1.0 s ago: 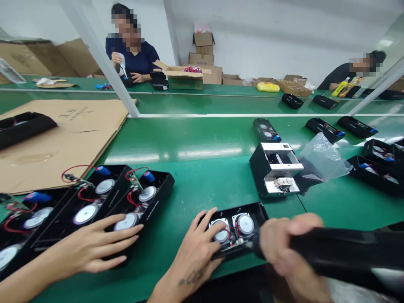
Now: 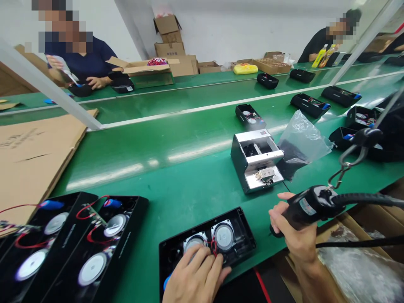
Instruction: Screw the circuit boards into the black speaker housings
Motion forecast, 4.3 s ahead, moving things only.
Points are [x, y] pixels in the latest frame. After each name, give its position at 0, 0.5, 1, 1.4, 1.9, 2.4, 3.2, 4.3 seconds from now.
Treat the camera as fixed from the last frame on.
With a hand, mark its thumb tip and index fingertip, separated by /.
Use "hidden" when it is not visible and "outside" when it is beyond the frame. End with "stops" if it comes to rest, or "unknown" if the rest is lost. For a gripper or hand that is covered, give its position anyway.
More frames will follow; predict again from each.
black electric screwdriver: [303, 210] [340, 155] [301, 166] [320, 143] [309, 140] [345, 206] [308, 232] [284, 287]
left hand: [223, 264]/[222, 259] [227, 259]/[230, 247] [227, 258]/[227, 247] [229, 259]/[227, 250] [230, 257]/[228, 250] [230, 255]/[226, 255] [230, 252]/[226, 260] [230, 254]/[228, 260]
right hand: [270, 211]/[281, 198] [296, 150]/[311, 148] [264, 174]/[273, 162] [282, 144]/[295, 140] [272, 146]/[283, 143] [295, 202]/[303, 187] [264, 232]/[272, 219] [236, 272]/[242, 257]

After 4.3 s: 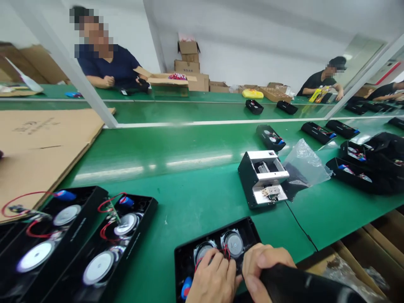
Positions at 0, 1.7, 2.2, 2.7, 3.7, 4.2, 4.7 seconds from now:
black electric screwdriver: [303, 288] [290, 189] stops
black speaker housing: [218, 255] [212, 144] stops
black speaker housing: [114, 248] [101, 255] [180, 255] [231, 255] [229, 264] [230, 263] [231, 260]
small green circuit board: [112, 211] [112, 211] [161, 241] [209, 269] [237, 275] [226, 281] [225, 285]
left hand: [236, 268]/[234, 274] [133, 272]/[131, 247] unknown

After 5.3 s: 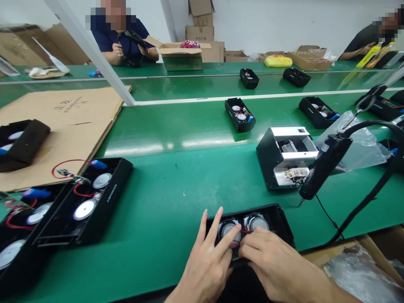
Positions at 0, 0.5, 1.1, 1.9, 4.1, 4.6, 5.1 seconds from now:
black electric screwdriver: [324, 167] [324, 167] [324, 167] [324, 167] hidden hidden [384, 255]
black speaker housing: [247, 233] [239, 217] [240, 215] [245, 233] [250, 225] [251, 225] [239, 224]
small green circuit board: [240, 251] hidden hidden [247, 248] hidden hidden [244, 242]
left hand: [235, 252]/[233, 252] [232, 243]/[222, 232] [232, 239]/[224, 229] [234, 260]/[227, 253] [243, 250]/[240, 244] [242, 243]/[247, 236] [237, 248]/[232, 244]
right hand: [254, 261]/[242, 265] [244, 227]/[230, 219] [238, 235]/[232, 220] [329, 180]/[361, 159] unknown

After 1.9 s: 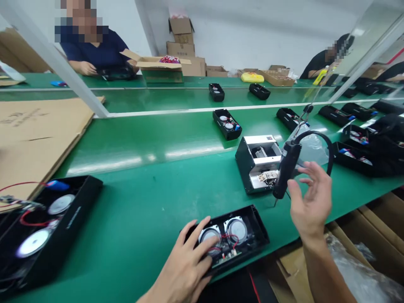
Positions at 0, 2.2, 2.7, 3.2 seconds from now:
black electric screwdriver: [286, 170] hidden hidden [305, 229]
black speaker housing: [226, 242] [231, 232] [231, 232] [220, 233]
small green circuit board: [226, 257] hidden hidden [224, 249]
left hand: [215, 273]/[208, 266] [225, 259]/[221, 254] [223, 253]/[228, 244] [218, 259]/[213, 255]

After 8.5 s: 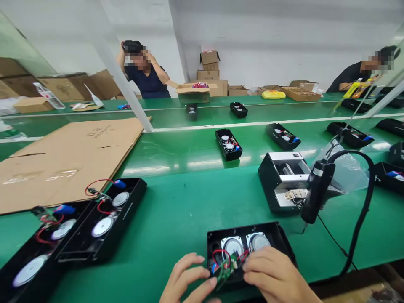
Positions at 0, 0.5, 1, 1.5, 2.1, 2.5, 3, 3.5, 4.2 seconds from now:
black electric screwdriver: [318, 192] [318, 192] [318, 192] [318, 192] [318, 192] [318, 192] [318, 192] [324, 193] [327, 168]
black speaker housing: [249, 254] [246, 256] [249, 254] [251, 257] [245, 234] [246, 233] [248, 238] [249, 255] [244, 248]
small green circuit board: [227, 269] [247, 259] [242, 272] [243, 277] hidden hidden hidden [249, 273] [247, 266]
left hand: [209, 290]/[210, 282] [231, 288]/[224, 255] [232, 276]/[233, 272] [235, 273]/[235, 272] [238, 259]/[224, 247] [239, 258]/[224, 247] [237, 268]/[235, 257] [240, 283]/[230, 275] [239, 272]/[230, 268]
right hand: [252, 280]/[242, 284] [271, 258]/[253, 263] [259, 273]/[252, 286] [264, 295]/[250, 290] [243, 248]/[237, 237] [243, 250]/[241, 243] [250, 248]/[242, 234] [306, 196]/[317, 192] [296, 177]/[307, 177]

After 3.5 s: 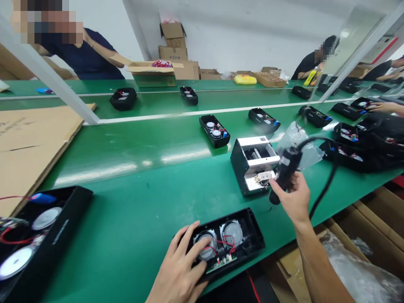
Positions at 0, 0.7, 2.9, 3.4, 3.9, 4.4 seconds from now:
black electric screwdriver: [285, 174] [286, 151] hidden [340, 213] [285, 156] [338, 234]
black speaker housing: [221, 246] [216, 241] [227, 238] [216, 244] [211, 247] [212, 245]
left hand: [212, 276]/[201, 272] [212, 265]/[202, 265] [218, 257]/[223, 246] [210, 273]/[200, 271] [227, 266]/[226, 254] [230, 259]/[225, 261]
right hand: [271, 179]/[280, 174] [260, 163]/[270, 162] unknown

